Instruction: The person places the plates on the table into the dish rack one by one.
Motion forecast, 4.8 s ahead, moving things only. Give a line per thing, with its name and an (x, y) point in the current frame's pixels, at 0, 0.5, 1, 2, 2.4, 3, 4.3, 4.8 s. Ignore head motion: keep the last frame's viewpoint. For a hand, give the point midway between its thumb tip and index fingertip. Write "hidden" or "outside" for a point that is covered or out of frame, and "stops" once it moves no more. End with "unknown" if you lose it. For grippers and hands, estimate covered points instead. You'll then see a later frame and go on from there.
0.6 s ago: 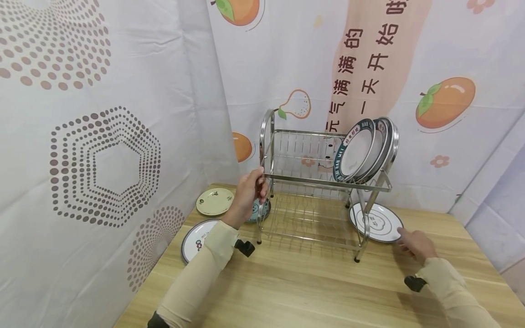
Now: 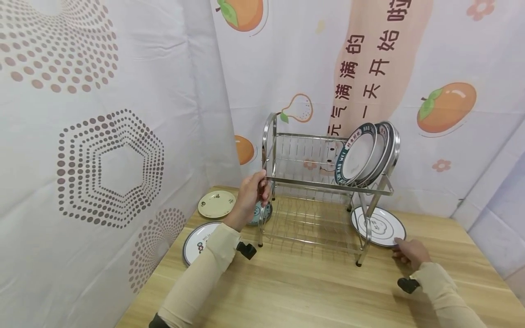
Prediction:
white plate with dark rim and flower-shaped emblem: (378, 226) (385, 226) (392, 226) (415, 219) (423, 212) (433, 205) (444, 191) (449, 184)

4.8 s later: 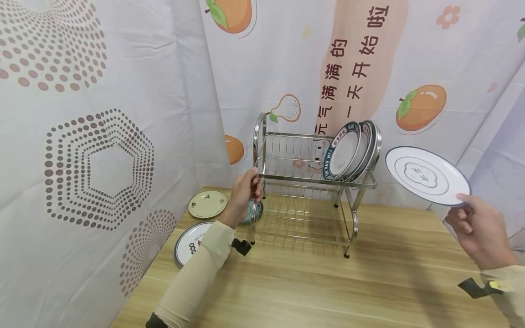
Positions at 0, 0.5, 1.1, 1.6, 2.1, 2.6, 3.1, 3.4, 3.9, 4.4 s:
white plate with dark rim and flower-shaped emblem: (426, 176) (427, 169) (425, 164) (414, 162) (394, 159) (384, 159) (374, 158) (370, 155) (364, 153) (361, 148)
right hand: (458, 197) (460, 190) (461, 187) (451, 184) (434, 183) (422, 181) (410, 177) (406, 174) (404, 172) (396, 164)

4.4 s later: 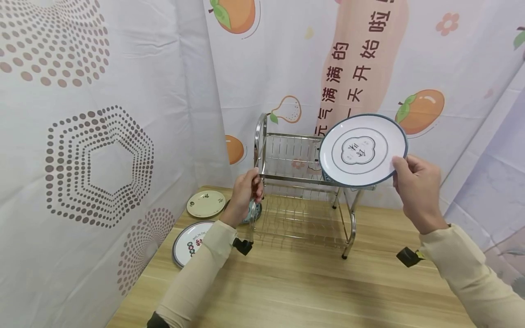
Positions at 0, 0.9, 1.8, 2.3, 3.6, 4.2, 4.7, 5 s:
white plate with dark rim and flower-shaped emblem: (362, 150) (349, 145) (341, 145) (337, 145) (330, 151) (333, 153) stops
right hand: (396, 167) (382, 159) (367, 157) (357, 153) (344, 161) (344, 165) (370, 173) (388, 183)

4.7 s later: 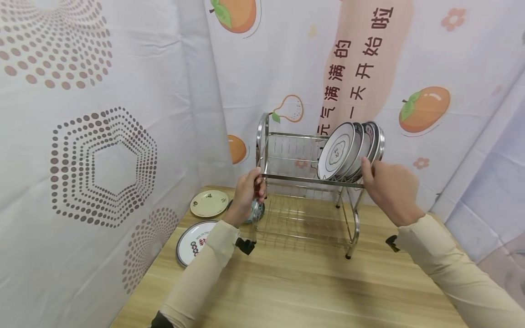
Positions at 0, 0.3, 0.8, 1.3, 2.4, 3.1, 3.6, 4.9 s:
white plate with red Chinese characters: (199, 244) (199, 244) (199, 244) (199, 244) (199, 244) (204, 247) (203, 247) (205, 235)
left hand: (257, 177) (257, 178) (256, 178) (248, 183) (181, 238) (175, 250) (176, 251) (176, 242)
right hand: (373, 172) (391, 182) (379, 189) stops

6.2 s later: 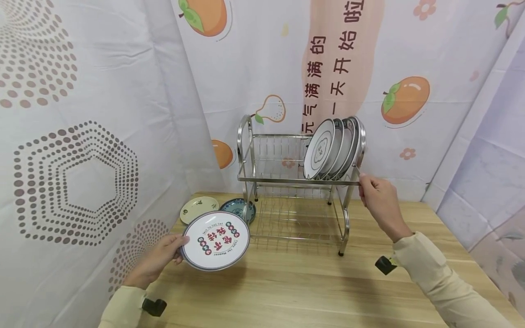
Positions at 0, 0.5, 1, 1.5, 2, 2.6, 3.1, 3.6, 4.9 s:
white plate with red Chinese characters: (215, 241) (225, 241) (235, 243) (249, 244) (261, 246) (270, 247) (274, 247) (277, 249) (292, 245)
left hand: (186, 246) (196, 244) (206, 245) (218, 245) (231, 245) (241, 246) (244, 244) (247, 245) (234, 180)
right hand: (361, 186) (361, 185) (361, 184) (361, 185) (359, 190) (325, 235) (314, 249) (308, 253) (322, 245)

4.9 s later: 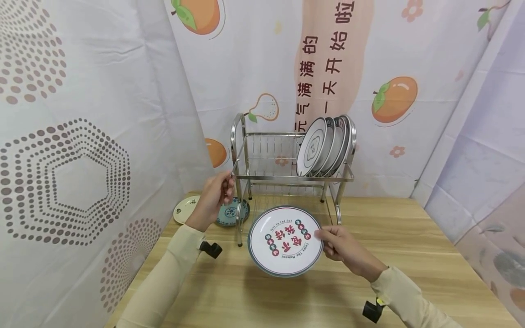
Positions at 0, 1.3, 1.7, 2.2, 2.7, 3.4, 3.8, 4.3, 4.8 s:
white plate with red Chinese characters: (285, 241) (292, 216) (293, 201) (294, 185) (298, 166) (307, 149) (309, 141) (305, 137) (304, 138)
right hand: (314, 241) (324, 213) (327, 202) (329, 186) (330, 169) (336, 154) (337, 150) (329, 144) (321, 143)

